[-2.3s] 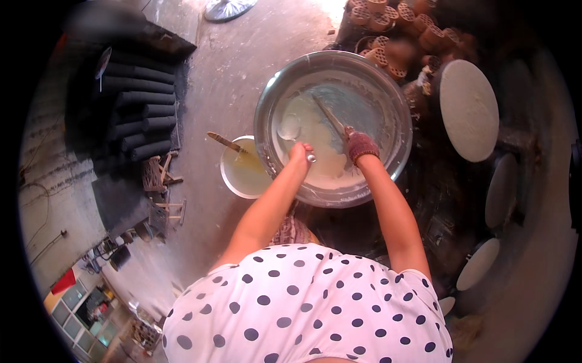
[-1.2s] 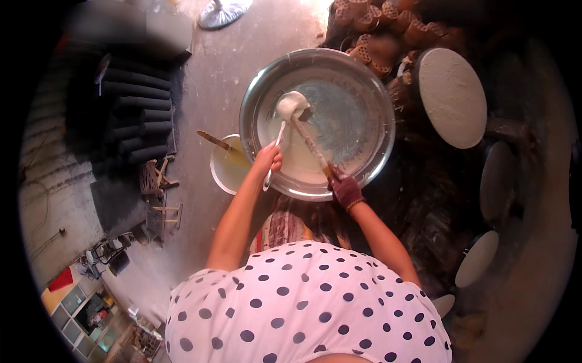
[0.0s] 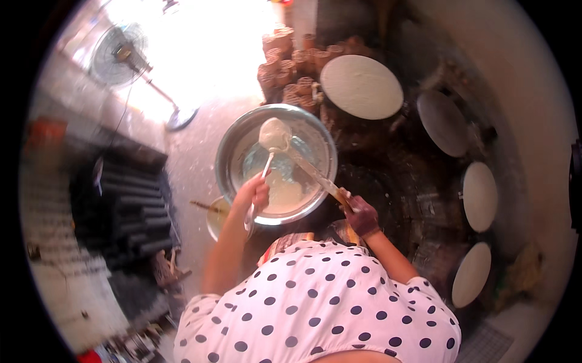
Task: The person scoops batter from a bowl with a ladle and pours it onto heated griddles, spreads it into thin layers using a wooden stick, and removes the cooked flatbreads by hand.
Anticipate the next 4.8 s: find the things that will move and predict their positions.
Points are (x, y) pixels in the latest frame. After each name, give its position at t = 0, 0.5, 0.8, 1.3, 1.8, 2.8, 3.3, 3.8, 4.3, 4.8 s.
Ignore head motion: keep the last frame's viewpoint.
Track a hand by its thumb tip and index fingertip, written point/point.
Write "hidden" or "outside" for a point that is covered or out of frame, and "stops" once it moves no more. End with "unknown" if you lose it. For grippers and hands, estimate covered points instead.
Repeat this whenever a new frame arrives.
metal ladle: (270, 158) (405, 146) (458, 124) (463, 125) (455, 96) (414, 111) (417, 120) (414, 124) stops
flat wooden spreading stick: (318, 177) (414, 179) (458, 194) (472, 162) (453, 153) (453, 123) (448, 123) (441, 115) (444, 122) (449, 116)
left hand: (265, 176)/(273, 171) (391, 153)/(396, 152) (447, 133)/(447, 135) (458, 131)/(456, 134) (449, 111)/(448, 103) (407, 123)/(407, 121) (411, 134)/(411, 131) (409, 140)/(409, 136) stops
right hand: (346, 208)/(347, 195) (409, 217)/(421, 205) (446, 228)/(452, 226) (460, 189)/(465, 186) (441, 164)/(441, 165) (451, 145)/(450, 145) (451, 144)/(450, 141) (446, 139)/(446, 135) (456, 142)/(453, 139) (458, 141)/(454, 140)

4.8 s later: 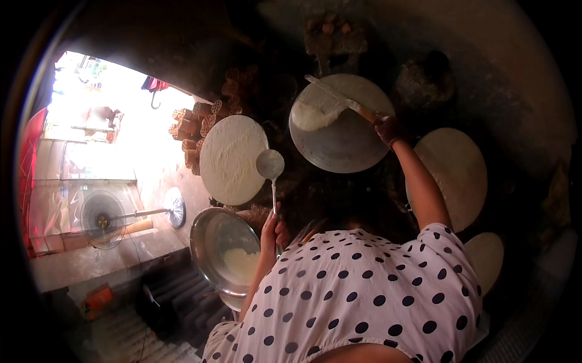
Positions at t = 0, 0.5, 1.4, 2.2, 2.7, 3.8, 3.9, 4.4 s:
metal ladle: (274, 188) (275, 203) (271, 226) (221, 268) (218, 254) (270, 201) (271, 202) (295, 194)
flat wooden spreading stick: (344, 100) (331, 126) (314, 137) (360, 158) (379, 148) (378, 139) (372, 141) (373, 137)
left hand: (274, 217)/(278, 204) (278, 231)/(281, 219) (271, 244)/(278, 238) (228, 265)/(231, 264) (226, 250)/(229, 250) (272, 225)/(277, 221) (273, 226)/(277, 221) (290, 212)/(295, 207)
right hand: (373, 124)/(371, 121) (371, 132)/(370, 129) (319, 168)/(320, 172) (358, 187)/(356, 193) (386, 182)/(383, 189) (378, 166)/(381, 164) (377, 166)/(379, 163) (382, 168)/(383, 160)

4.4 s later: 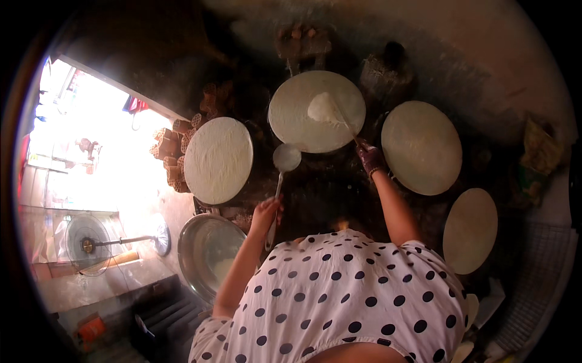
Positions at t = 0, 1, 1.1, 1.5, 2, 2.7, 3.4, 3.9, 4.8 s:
metal ladle: (280, 181) (278, 174) (282, 186) (328, 220) (407, 250) (422, 291) (424, 292) (430, 295) (456, 314)
flat wooden spreading stick: (346, 123) (322, 144) (359, 130) (319, 228) (435, 282) (442, 285) (447, 293) (487, 305) (470, 310)
thin round browned flatbread: (471, 310) (471, 310) (471, 310) (471, 310) (471, 310) (471, 310) (461, 347) outside outside
left hand: (277, 200)/(281, 196) (276, 188)/(284, 184) (278, 203)/(285, 199) (307, 238)/(316, 234) (383, 263)/(388, 255) (405, 299)/(409, 295) (409, 298)/(411, 296) (417, 301)/(419, 297) (447, 318)/(447, 315)
right hand: (359, 150)/(359, 143) (344, 155)/(341, 149) (357, 148)/(357, 142) (359, 238)/(363, 229) (406, 308)/(408, 309) (427, 312)/(431, 312) (433, 317)/(437, 315) (455, 339)/(456, 339) outside

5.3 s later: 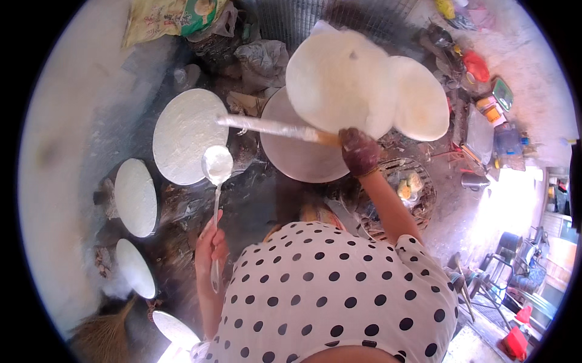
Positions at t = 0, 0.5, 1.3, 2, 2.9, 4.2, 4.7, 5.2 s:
metal ladle: (217, 196) (212, 207) (203, 216) (201, 215) (201, 215) (236, 192) (264, 165) (308, 111)
flat wooden spreading stick: (280, 130) (272, 170) (251, 165) (247, 157) (244, 160) (342, 134) (345, 133) (347, 138)
thin round browned flatbread: (340, 83) (324, 123) (315, 128) stops
left hand: (213, 225)/(219, 213) (205, 239)/(212, 226) (198, 248)/(206, 234) (195, 245)/(203, 232) (195, 245)/(204, 232) (229, 214)/(238, 203) (259, 176)/(265, 173) (307, 120)/(310, 124)
right hand: (349, 140)/(347, 135) (320, 177)/(319, 169) (299, 173)/(298, 168) (292, 168)/(292, 165) (287, 166)/(287, 162) (356, 169)/(350, 178) (360, 167)/(358, 176) (368, 177)/(367, 181)

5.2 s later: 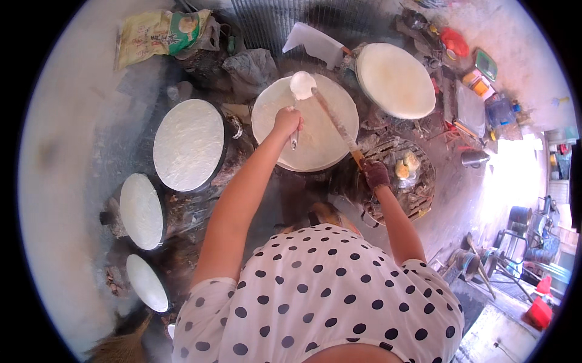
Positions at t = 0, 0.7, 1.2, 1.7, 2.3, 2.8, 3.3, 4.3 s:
metal ladle: (297, 104) (250, 138) (238, 196) (225, 201) (230, 206) (224, 205) (224, 218) (200, 248)
flat wooden spreading stick: (338, 127) (339, 124) (332, 128) (319, 149) (318, 161) (325, 148) (311, 145) (335, 163)
left hand: (298, 113)/(300, 116) (245, 158)/(253, 148) (236, 216)/(243, 206) (221, 229)/(228, 217) (225, 228)/(233, 217) (219, 234)/(226, 220) (221, 239)/(229, 228) (203, 276)/(208, 262)
right hand: (364, 161)/(364, 166) (352, 164)/(354, 168) (350, 159)/(350, 170) (336, 188)/(334, 199) (336, 193)/(336, 206) (332, 186)/(339, 172) (328, 187)/(331, 176) (341, 208)/(345, 196)

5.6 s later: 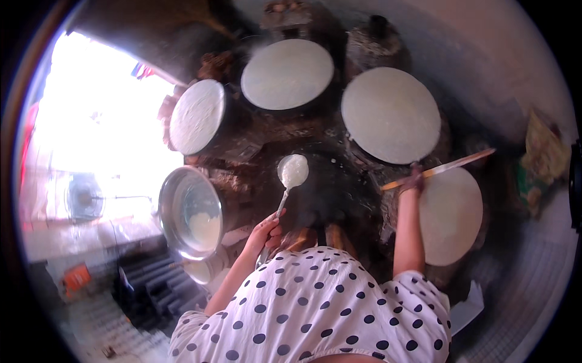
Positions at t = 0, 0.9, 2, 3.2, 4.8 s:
metal ladle: (285, 197) (132, 209) (182, 226) (208, 237) (192, 230)
flat wooden spreading stick: (440, 169) (250, 111) (236, 64) (231, 107) (241, 148)
thin round pale flatbread: (197, 116) (197, 116) (197, 116) (197, 116) (170, 125)
left hand: (274, 222)/(281, 212) (173, 221)/(178, 211) (202, 241)/(205, 236) (229, 239)/(234, 243) (199, 141)/(197, 139)
right hand: (414, 165)/(411, 167) (256, 142)/(262, 149) (235, 80)/(252, 82) (254, 133)/(252, 119) (270, 174)/(264, 162)

